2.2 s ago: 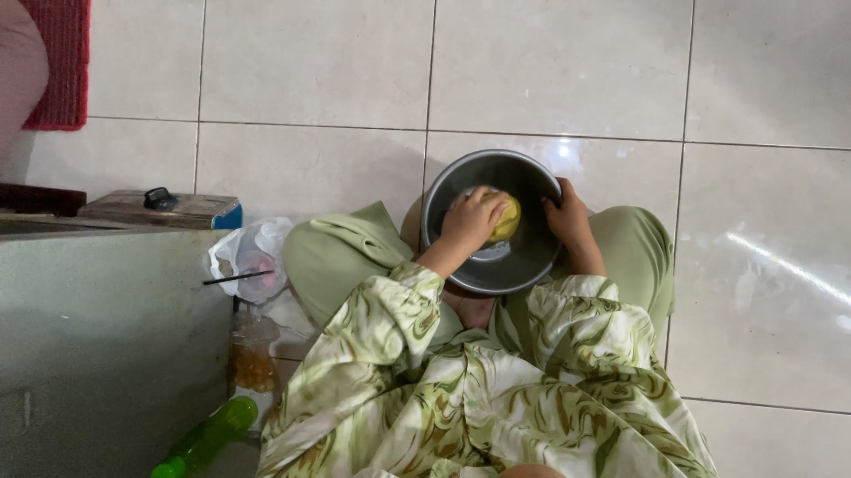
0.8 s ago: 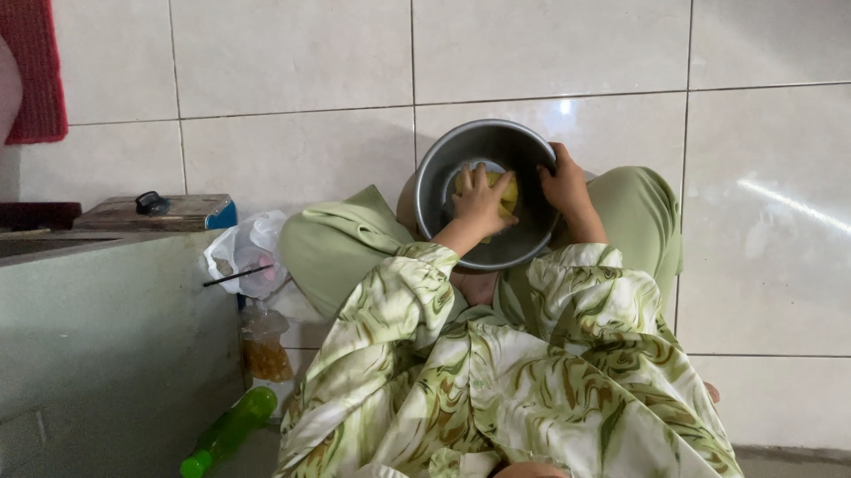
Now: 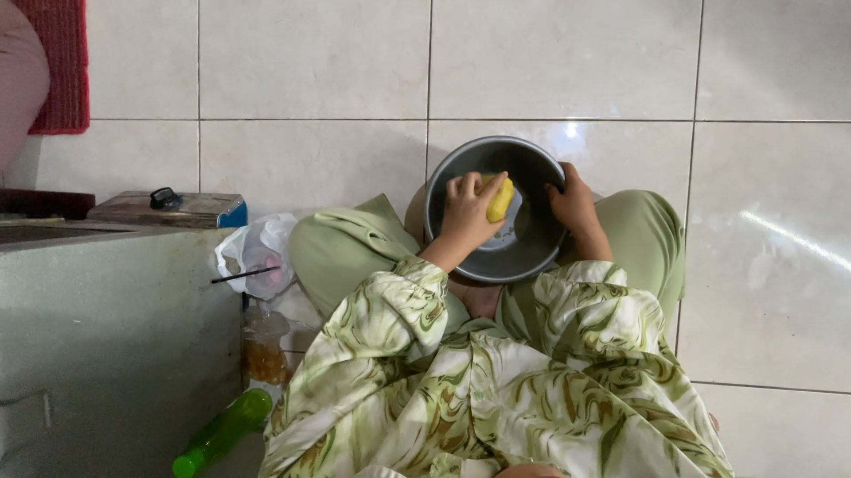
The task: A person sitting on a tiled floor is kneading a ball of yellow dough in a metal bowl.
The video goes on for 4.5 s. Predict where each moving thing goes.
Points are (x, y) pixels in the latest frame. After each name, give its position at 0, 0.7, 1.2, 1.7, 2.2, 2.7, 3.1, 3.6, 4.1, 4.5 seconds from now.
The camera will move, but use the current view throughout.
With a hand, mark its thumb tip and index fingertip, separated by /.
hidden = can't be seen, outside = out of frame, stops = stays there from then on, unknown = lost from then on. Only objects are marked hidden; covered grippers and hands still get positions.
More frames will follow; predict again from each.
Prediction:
yellow dough ball: (493, 199) (508, 214) (509, 211) (501, 200) (501, 218) (504, 222) (496, 216) (496, 208) (477, 212) (470, 203)
left hand: (500, 217)/(504, 176) (503, 238)/(525, 191) (506, 230)/(529, 192) (519, 218)/(518, 181) (507, 245)/(525, 202) (502, 245)/(519, 204) (488, 240)/(511, 197) (493, 235)/(509, 187) (456, 184)/(462, 187) (435, 177)/(444, 146)
right hand: (549, 185)/(555, 166) (551, 183)/(553, 165) (553, 185)/(557, 168) (548, 183)/(553, 165) (549, 186)/(553, 167) (551, 186)/(555, 167) (547, 184)/(552, 164) (549, 184)/(551, 154) (466, 241)/(471, 189) (460, 230)/(467, 182)

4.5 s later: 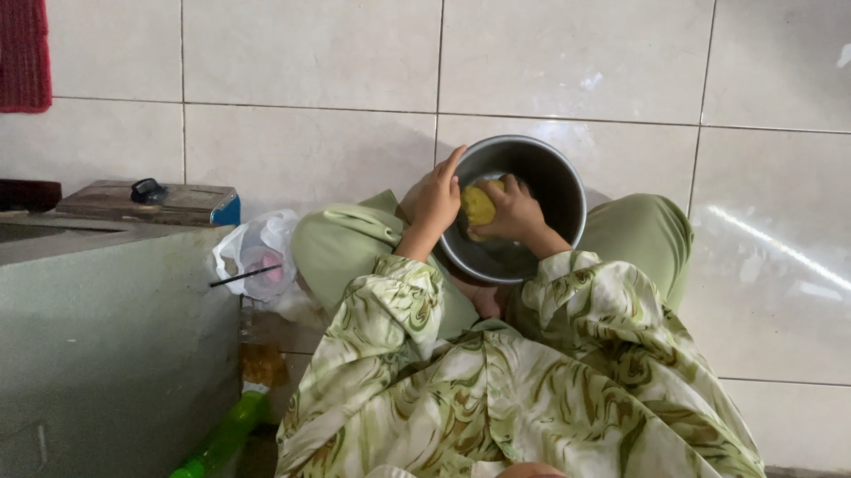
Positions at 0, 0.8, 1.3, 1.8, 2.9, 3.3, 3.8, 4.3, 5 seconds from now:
yellow dough ball: (484, 204) (495, 205) (508, 192) (507, 221) (511, 213) (512, 203) (509, 198) (507, 185) (503, 198)
metal bowl: (511, 210) (512, 207) (514, 203) (521, 205) (524, 201) stops
right hand: (473, 233)/(481, 183) (481, 237)/(463, 197) (483, 214)/(522, 156) (487, 249)/(496, 196) (497, 236)/(494, 196) (503, 211)/(507, 178) (487, 232)/(508, 177) (499, 212)/(505, 168) (497, 223)/(488, 179)

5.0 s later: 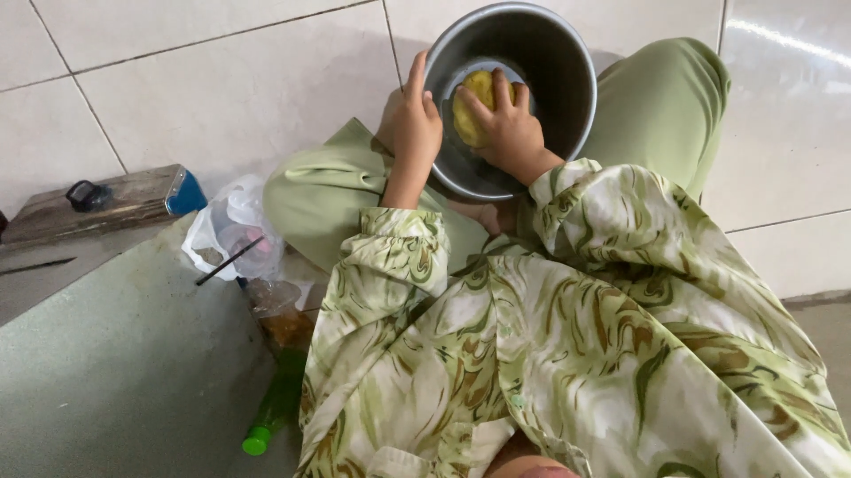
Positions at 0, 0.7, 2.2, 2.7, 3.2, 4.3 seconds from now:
right hand: (483, 141)/(459, 90) (494, 155)/(473, 97) (472, 122)/(494, 61) (485, 150)/(481, 94) (477, 146)/(457, 91) (469, 149)/(483, 82)

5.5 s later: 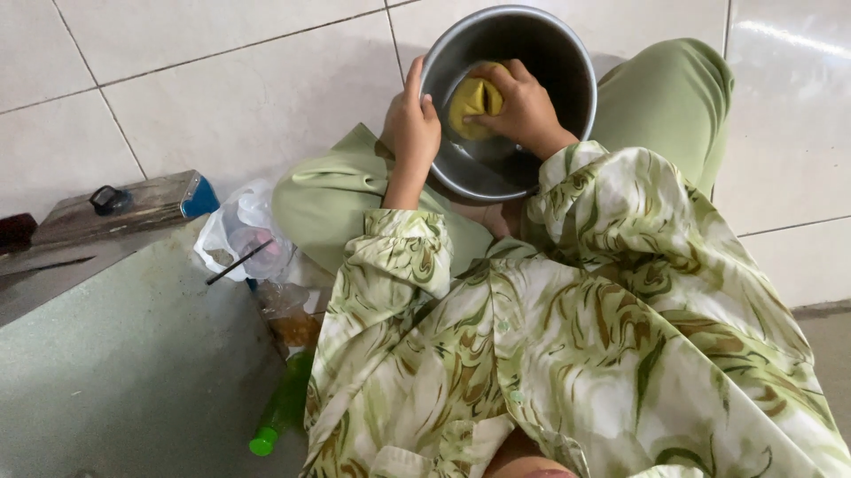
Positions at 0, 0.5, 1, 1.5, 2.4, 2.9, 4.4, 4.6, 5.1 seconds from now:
yellow dough ball: (477, 105) (475, 119) (475, 103) (497, 118) (473, 102) (473, 86) (486, 92) (493, 99) (477, 87)
right hand: (475, 123)/(476, 72) (489, 162)/(469, 88) (468, 126)/(470, 83) (487, 163)/(493, 88) (498, 140)/(493, 100) (472, 108)/(460, 59) (502, 125)/(506, 81) (490, 149)/(493, 73) (460, 112)/(475, 55)

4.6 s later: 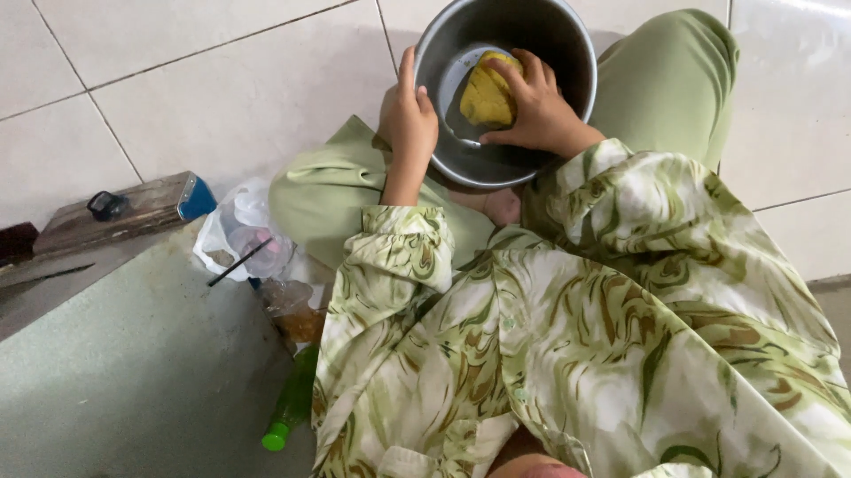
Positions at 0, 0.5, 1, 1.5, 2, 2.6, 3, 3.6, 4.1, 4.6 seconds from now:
yellow dough ball: (491, 90) (474, 78) (486, 94) (470, 82) (484, 91) (489, 73) (487, 94) (478, 91) (476, 86) (461, 75)
right hand: (489, 141)/(489, 64) (457, 105)/(470, 46) (492, 138)/(496, 64) (453, 100)/(464, 64) (504, 134)/(510, 76) (478, 90)/(483, 50) (495, 125)/(505, 69) (470, 110)/(473, 72) (476, 126)/(490, 44) (448, 81)/(452, 36)

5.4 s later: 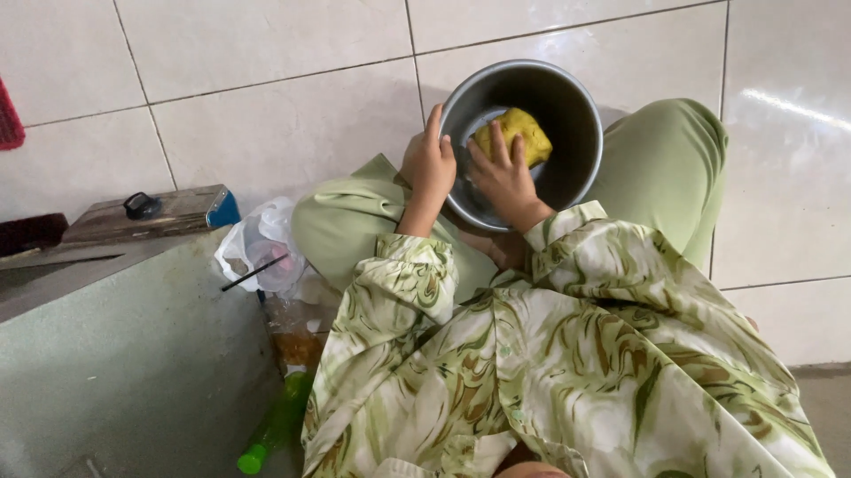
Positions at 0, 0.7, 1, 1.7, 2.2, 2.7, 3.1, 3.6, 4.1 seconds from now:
yellow dough ball: (513, 141) (494, 143) (501, 131) (486, 144) (482, 160) (489, 149) (499, 160) (497, 147) (493, 140)
right hand: (483, 171)/(476, 160) (483, 170)/(476, 134) (495, 155)/(495, 112) (475, 168)/(474, 128) (482, 188)/(472, 127) (487, 164)/(490, 116) (489, 195)/(481, 144) (490, 161)/(498, 113) (486, 171)/(486, 121)

